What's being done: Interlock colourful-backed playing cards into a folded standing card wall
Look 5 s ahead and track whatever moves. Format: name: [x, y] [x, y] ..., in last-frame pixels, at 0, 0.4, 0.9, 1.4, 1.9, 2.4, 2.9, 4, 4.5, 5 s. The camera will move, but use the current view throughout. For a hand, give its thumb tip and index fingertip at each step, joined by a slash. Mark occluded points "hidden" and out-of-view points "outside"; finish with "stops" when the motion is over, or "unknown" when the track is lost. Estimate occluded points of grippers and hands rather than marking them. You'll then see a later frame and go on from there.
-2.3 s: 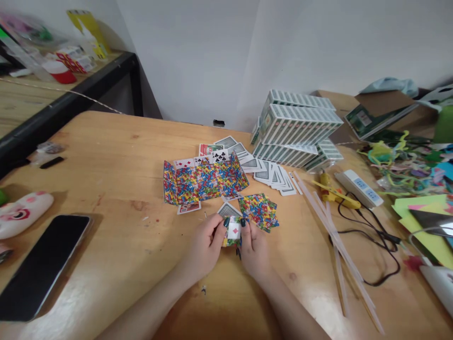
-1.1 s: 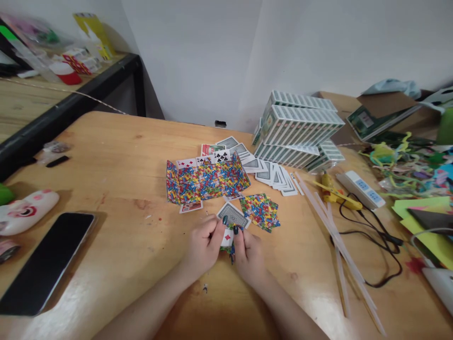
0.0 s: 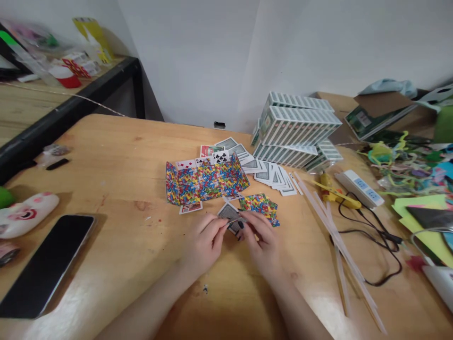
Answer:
left hand: [223, 226]/[229, 225] [224, 230]/[233, 225] [223, 231]/[236, 226] [224, 232]/[237, 227] [227, 228]/[234, 223] [231, 235]/[237, 230] [224, 235]/[235, 233] [223, 235]/[235, 228] [226, 235]/[234, 227] [221, 234]/[237, 228]
right hand: [245, 225]/[240, 214] [240, 229]/[233, 223] [240, 231]/[234, 227] [245, 232]/[237, 227] [242, 227]/[238, 225] [240, 232]/[236, 232] [237, 236]/[233, 239] [242, 230]/[239, 235] [243, 230]/[241, 233] [245, 227]/[241, 231]

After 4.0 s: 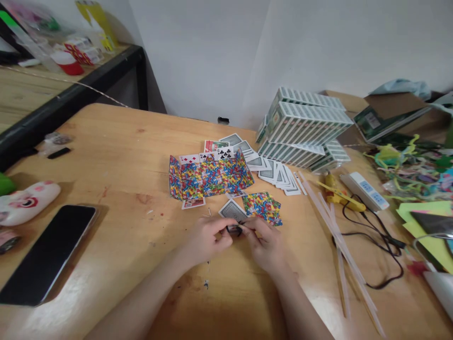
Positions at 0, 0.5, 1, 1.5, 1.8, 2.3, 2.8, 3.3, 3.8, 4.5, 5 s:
left hand: [226, 232]/[238, 225] [229, 232]/[237, 224] [224, 231]/[240, 225] [227, 222]/[234, 219] [230, 222]/[236, 221] [226, 217]/[231, 218] [229, 223]/[234, 220] [230, 225]/[235, 223] [229, 225]/[234, 223] [226, 223]/[229, 209] [221, 224]/[231, 213]
right hand: [245, 228]/[242, 233] [246, 228]/[243, 231] [248, 225]/[244, 229] [243, 222]/[242, 215] [244, 225]/[243, 210] [246, 226]/[242, 211] [244, 227]/[239, 218] [245, 229]/[238, 225] [247, 228]/[238, 221] stops

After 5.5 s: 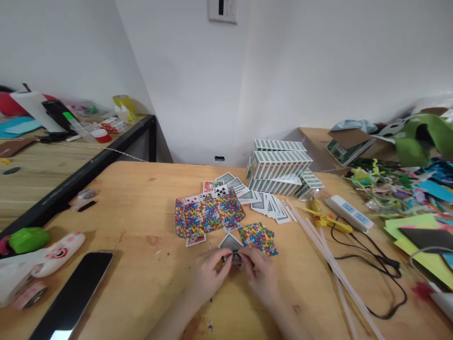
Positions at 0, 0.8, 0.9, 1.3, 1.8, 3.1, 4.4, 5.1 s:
left hand: [228, 258]/[234, 255] [225, 266]/[233, 255] [226, 265]/[232, 256] [223, 264]/[231, 256] [225, 266]/[237, 254] [224, 256]/[229, 255] [225, 257]/[234, 256] [227, 260]/[233, 247]

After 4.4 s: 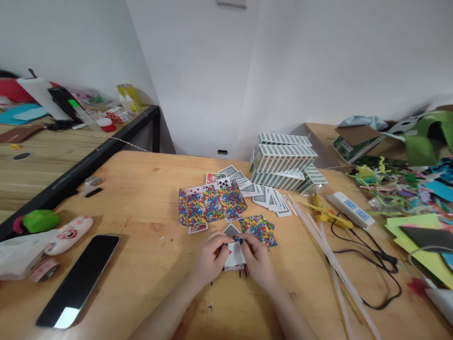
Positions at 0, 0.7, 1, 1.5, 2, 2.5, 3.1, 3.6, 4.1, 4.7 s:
left hand: [225, 245]/[235, 244] [228, 248]/[234, 235] [230, 244]/[235, 242] [227, 249]/[237, 240] [229, 246]/[234, 240] [229, 246]/[235, 240] [227, 243]/[230, 233] [225, 240]/[234, 234] [229, 243]/[232, 240] [224, 248]/[233, 240]

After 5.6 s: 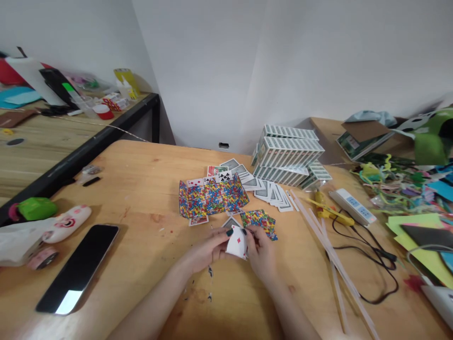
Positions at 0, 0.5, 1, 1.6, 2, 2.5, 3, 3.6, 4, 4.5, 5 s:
folded colourful-backed ace of diamonds card: [238, 242] [241, 247] [255, 232] [246, 234] [238, 234] [240, 240] [239, 243] [236, 245] [235, 248] [237, 243] [238, 241]
folded colourful-backed hearts card: hidden [233, 251] [234, 241] [234, 233] [232, 232] [235, 241] [235, 243] [232, 247] [232, 250] [234, 244] [234, 242]
left hand: [233, 236]/[237, 235] [235, 247]/[243, 243] [231, 236]/[236, 236] [232, 244]/[233, 242] [231, 243]/[231, 239] [233, 253]/[232, 249] [232, 257]/[233, 252] [233, 259]/[231, 253] [234, 263]/[233, 256] [238, 261]/[239, 230] [241, 263]/[241, 230]
right hand: [248, 233]/[244, 233] [245, 236]/[240, 237] [257, 228]/[254, 226] [245, 238]/[245, 235] [246, 237]/[239, 229] [248, 238]/[237, 225] [243, 240]/[235, 229] [240, 243]/[232, 228] [237, 246]/[229, 233] [240, 241]/[235, 227] [238, 248]/[235, 225]

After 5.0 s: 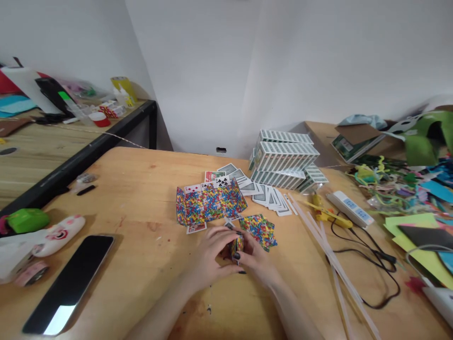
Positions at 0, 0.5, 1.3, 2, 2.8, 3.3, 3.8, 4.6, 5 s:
folded colourful-backed ace of diamonds card: [237, 248] [244, 242] [243, 244] [240, 244] [233, 240] [235, 238] [233, 237] [232, 251] [230, 254]
folded colourful-backed hearts card: [234, 249] [241, 244] [240, 245] [235, 244] [230, 240] [232, 239] [230, 239] [230, 252] [228, 255]
left hand: [241, 271]/[240, 237] [243, 270]/[243, 235] [237, 259]/[240, 233] [237, 263]/[236, 230] [226, 248]/[231, 228] [226, 248]/[232, 227] [225, 248]/[233, 229] [226, 240]/[227, 241] [231, 241]/[222, 253]
right hand: [237, 256]/[234, 231] [240, 251]/[244, 226] [234, 256]/[246, 225] [243, 259]/[243, 230] [241, 240]/[237, 256] [242, 241]/[233, 245] [235, 247]/[230, 242] [226, 260]/[227, 255] [224, 265]/[226, 265]

